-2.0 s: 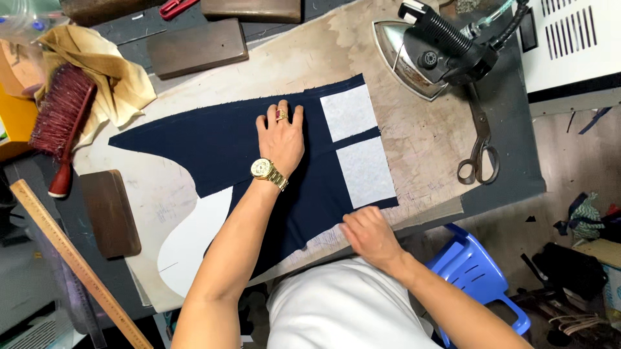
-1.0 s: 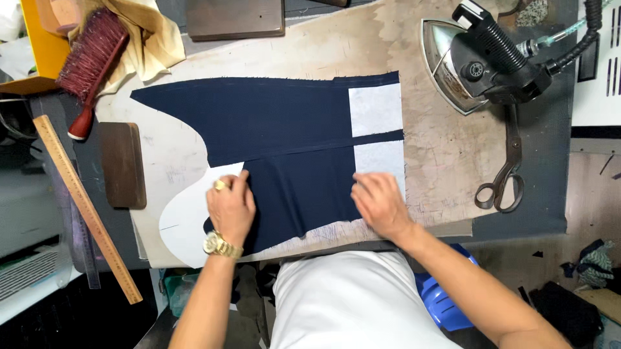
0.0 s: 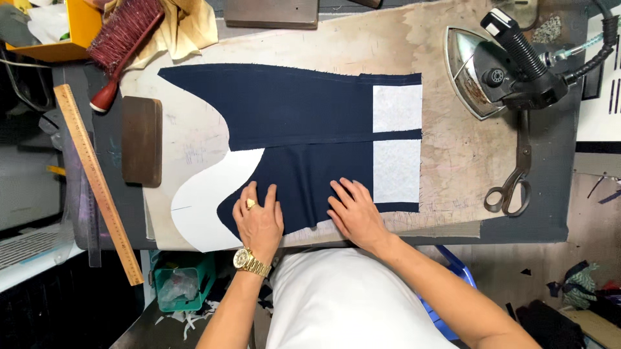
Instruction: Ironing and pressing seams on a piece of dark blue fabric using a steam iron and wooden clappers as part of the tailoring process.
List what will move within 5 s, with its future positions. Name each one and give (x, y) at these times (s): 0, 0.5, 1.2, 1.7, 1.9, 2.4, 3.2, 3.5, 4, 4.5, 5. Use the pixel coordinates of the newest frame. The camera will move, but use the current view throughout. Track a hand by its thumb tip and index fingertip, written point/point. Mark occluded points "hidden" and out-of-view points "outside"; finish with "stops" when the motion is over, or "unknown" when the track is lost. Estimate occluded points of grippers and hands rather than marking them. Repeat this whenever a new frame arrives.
steam iron with black handle: (498, 74) (498, 74) (498, 74) (498, 74) (498, 74) (498, 74) (496, 65) (396, 102) (386, 89) (393, 82) (394, 79)
left hand: (275, 203)/(273, 187) (285, 204)/(286, 191) (266, 155)/(244, 137) (262, 164)/(236, 147) (264, 190)/(251, 173) (257, 215)/(253, 202) (196, 178)/(181, 166) (206, 167)/(189, 153) (181, 173)/(163, 161) (157, 141)/(134, 131) (157, 140)/(133, 132)
right hand: (327, 210)/(331, 201) (319, 198)/(321, 188) (390, 154)/(405, 135) (392, 164)/(405, 147) (372, 200)/(377, 191) (398, 180)/(402, 175) (492, 34)/(501, 49) (389, 102)/(412, 89) (370, 88)/(406, 78) (377, 81)/(412, 68) (379, 75)/(415, 63)

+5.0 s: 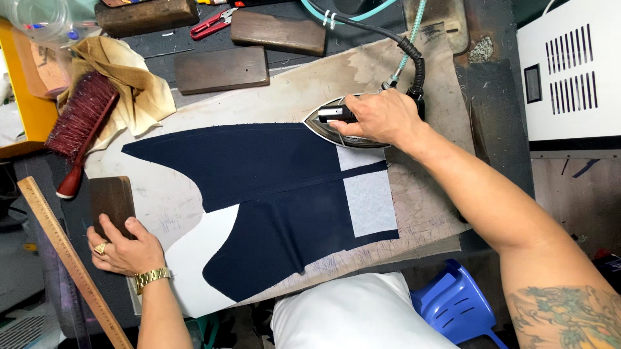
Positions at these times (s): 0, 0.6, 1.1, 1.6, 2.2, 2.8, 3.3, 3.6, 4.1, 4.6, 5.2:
steam iron with black handle: (349, 121) (348, 130) (311, 140) (286, 143) (224, 173) (176, 168) (134, 157) (166, 154) (206, 156) (189, 163) (270, 162)
left hand: (129, 220)/(103, 217) (127, 222)/(101, 219) (127, 222)/(100, 220) (123, 223)/(95, 221) (116, 226)/(89, 224) (113, 227)/(88, 226) (107, 228)/(85, 226) (109, 228)/(85, 227) (113, 226)/(87, 225) (114, 225)/(89, 223) (116, 225)/(92, 223)
right hand: (333, 125)/(364, 110) (346, 143)/(365, 120) (302, 155)/(318, 134) (273, 147)/(296, 131) (217, 189)/(231, 166) (156, 177)/(178, 155) (88, 160)/(122, 139) (125, 154)/(157, 137) (182, 164)/(203, 141) (160, 171)/(184, 147) (257, 167)/(274, 147)

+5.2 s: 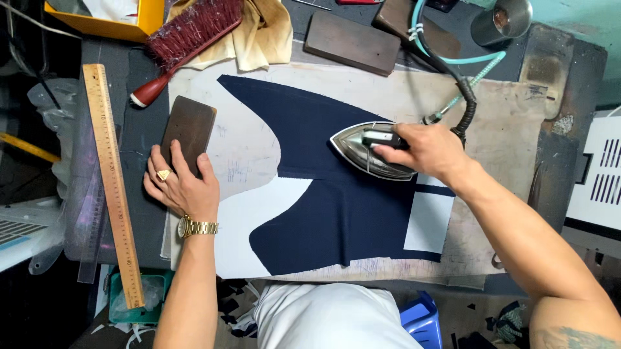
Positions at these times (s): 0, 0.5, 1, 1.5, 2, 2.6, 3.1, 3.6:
steam iron with black handle: (377, 150) (374, 114) (481, 163) (425, 153) (463, 140) (515, 137) (523, 145) (523, 145)
dark wooden clapper block: (186, 135) (256, 136) (350, 110) (323, 122) (365, 129) (446, 136) (211, 111) (190, 131)
left hand: (201, 154)/(176, 142) (268, 160)/(254, 139) (350, 134)/(353, 110) (327, 144)/(320, 121) (362, 153)/(360, 128) (428, 154)/(441, 134) (224, 131)/(202, 108) (241, 203)/(240, 191)
right hand: (377, 152)/(395, 139) (368, 109)/(392, 97) (495, 152)/(502, 155) (424, 157)/(443, 147) (465, 133)/(495, 136) (532, 112)/(546, 132) (539, 167)/(554, 147) (493, 207)/(495, 201)

